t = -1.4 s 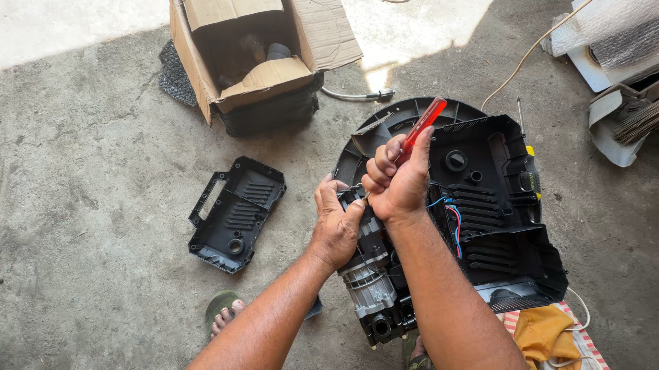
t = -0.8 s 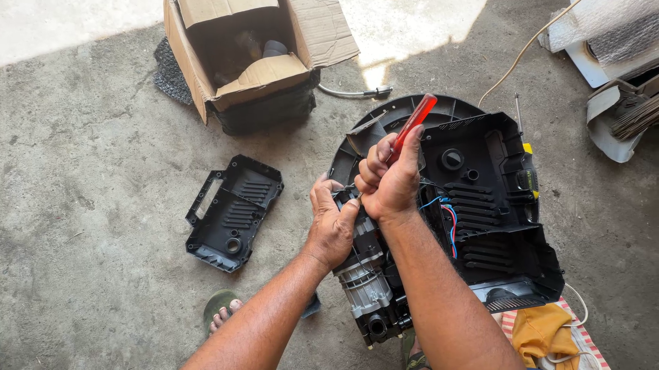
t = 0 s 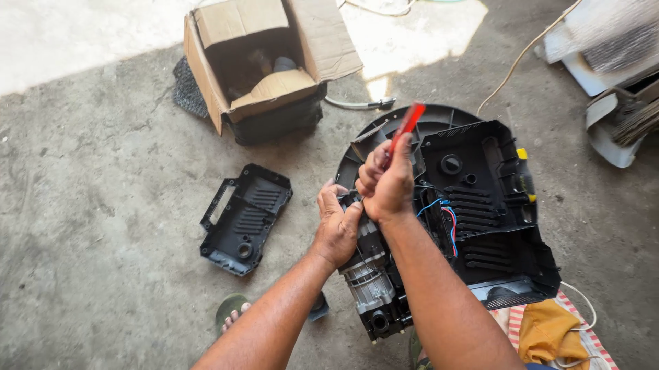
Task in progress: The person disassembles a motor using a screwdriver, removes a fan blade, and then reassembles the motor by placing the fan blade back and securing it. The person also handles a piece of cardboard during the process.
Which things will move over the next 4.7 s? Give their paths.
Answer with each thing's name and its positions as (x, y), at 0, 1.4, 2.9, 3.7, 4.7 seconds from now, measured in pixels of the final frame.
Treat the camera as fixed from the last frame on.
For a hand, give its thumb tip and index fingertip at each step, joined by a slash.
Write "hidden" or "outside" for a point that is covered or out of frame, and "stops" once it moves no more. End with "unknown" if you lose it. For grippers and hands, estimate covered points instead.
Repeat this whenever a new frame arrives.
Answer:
red-handled screwdriver: (396, 142) (393, 139) (427, 211) (423, 196) (478, 218)
right hand: (414, 136)/(384, 162) (405, 134)/(381, 158) (402, 194)/(389, 202) (396, 185)/(383, 197) (443, 199)/(426, 211)

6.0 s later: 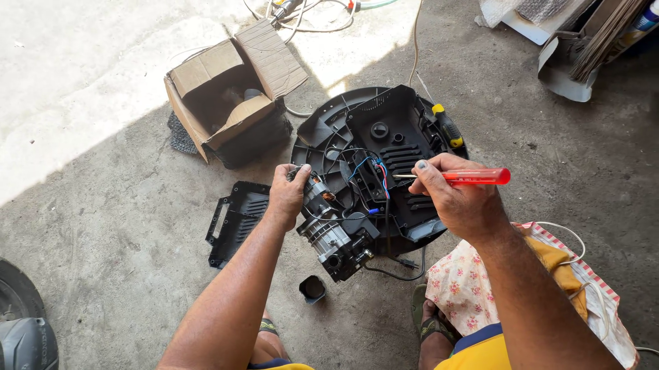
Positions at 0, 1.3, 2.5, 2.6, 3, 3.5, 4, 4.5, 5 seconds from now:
red-handled screwdriver: (456, 177) (441, 151) (447, 134) stops
electric motor and pump assembly with white fan: (323, 224) (321, 228) (321, 228) (321, 228) (313, 229) (312, 228) (317, 229) (317, 212) (328, 191)
left hand: (308, 168)/(299, 168) (275, 211)/(261, 184) (301, 224)/(291, 213) (301, 219)/(288, 212) (311, 215)/(297, 210) (297, 206)/(296, 211) (300, 217)/(320, 221) (307, 208)/(317, 202) (325, 203)/(301, 183)
right hand: (422, 166)/(418, 178) (428, 146)/(424, 132) (465, 144)/(463, 134) (460, 132)/(460, 125) (321, 181)/(313, 169) (331, 186)/(329, 180) (306, 221)/(322, 192) (319, 194)/(330, 169) (351, 161)/(340, 160)

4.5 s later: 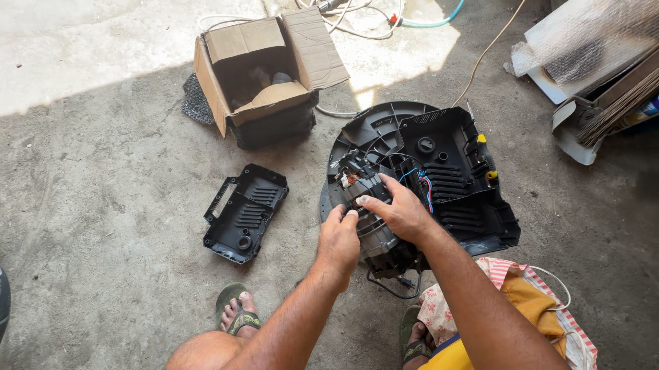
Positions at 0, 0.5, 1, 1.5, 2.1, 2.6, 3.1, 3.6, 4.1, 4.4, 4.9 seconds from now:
electric motor and pump assembly with white fan: (371, 219) (402, 202) (410, 202) (409, 195) (418, 190) (418, 191) (422, 190) (421, 188) (418, 188) (418, 191) (420, 195)
left hand: (350, 212)/(355, 207) (384, 213)/(352, 186) (438, 232)/(377, 171) (430, 224)/(396, 170) (429, 210)/(382, 153) (428, 207)/(383, 151) (434, 217)/(379, 150) (447, 218)/(383, 147) (444, 206)/(383, 142) stops
right hand: (363, 201)/(372, 177) (407, 176)/(392, 172) (429, 186)/(400, 174) (418, 193)/(404, 182) (414, 188)/(437, 148) (417, 187)/(439, 152) (409, 189)/(434, 146) (417, 183)/(431, 149) stops

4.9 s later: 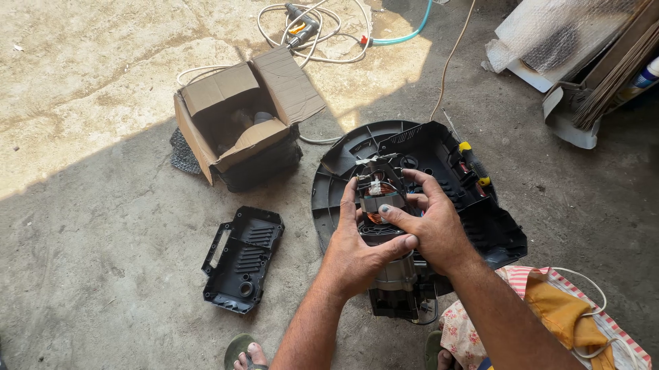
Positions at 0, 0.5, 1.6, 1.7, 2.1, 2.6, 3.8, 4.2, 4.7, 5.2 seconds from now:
electric motor and pump assembly with white fan: (386, 233) (388, 237) (393, 238) (393, 238) (392, 237) (390, 236) (379, 233) (381, 237) (389, 245) (389, 248)
left hand: (414, 241)/(348, 176) (411, 240)/(349, 180) (412, 244)/(351, 186) (412, 244)/(350, 187) (411, 245)/(349, 187) (408, 244)/(352, 188) (398, 247)/(348, 179) (397, 257)/(355, 178) (406, 262)/(362, 181) (406, 263)/(365, 189)
right hand: (386, 209)/(405, 174) (387, 212)/(405, 175) (389, 215)/(405, 179) (391, 216)/(403, 179) (389, 213)/(406, 180) (385, 210)/(400, 179) (408, 199)/(400, 173) (414, 188)/(405, 159) (412, 163)/(399, 162) (412, 164)/(401, 159)

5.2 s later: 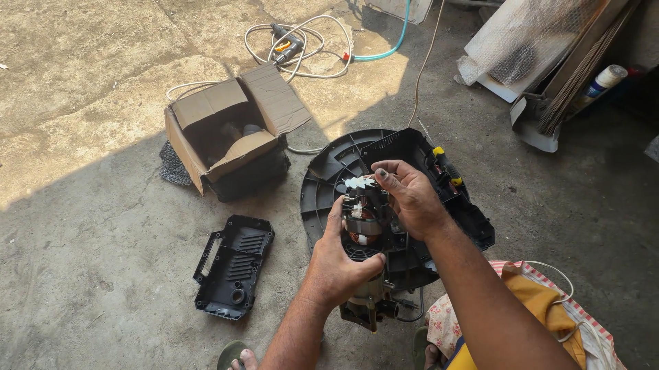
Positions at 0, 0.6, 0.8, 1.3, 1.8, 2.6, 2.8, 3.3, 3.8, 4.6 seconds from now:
right hand: (382, 170)/(373, 167) (381, 213)/(369, 181) (378, 208)/(372, 179) (372, 206)/(372, 174) (377, 209)/(372, 173) (394, 195)/(390, 168) (408, 179)/(402, 178) (403, 227)/(377, 212) (409, 223)/(373, 208) (408, 215)/(400, 207)

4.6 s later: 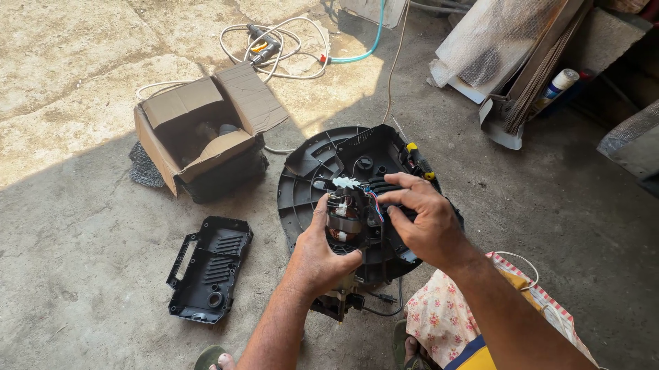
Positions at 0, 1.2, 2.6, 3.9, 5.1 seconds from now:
electric motor and pump assembly with white fan: (342, 246) (357, 255) (355, 256) (350, 256) (329, 250)
left hand: (353, 258)/(322, 189) (368, 267)/(330, 201) (367, 270)/(331, 204) (363, 268)/(325, 203) (343, 243)/(300, 207)
right hand: (389, 211)/(380, 203) (364, 210)/(370, 176) (366, 208)/(366, 179) (388, 182)/(377, 182) (338, 149)/(337, 132)

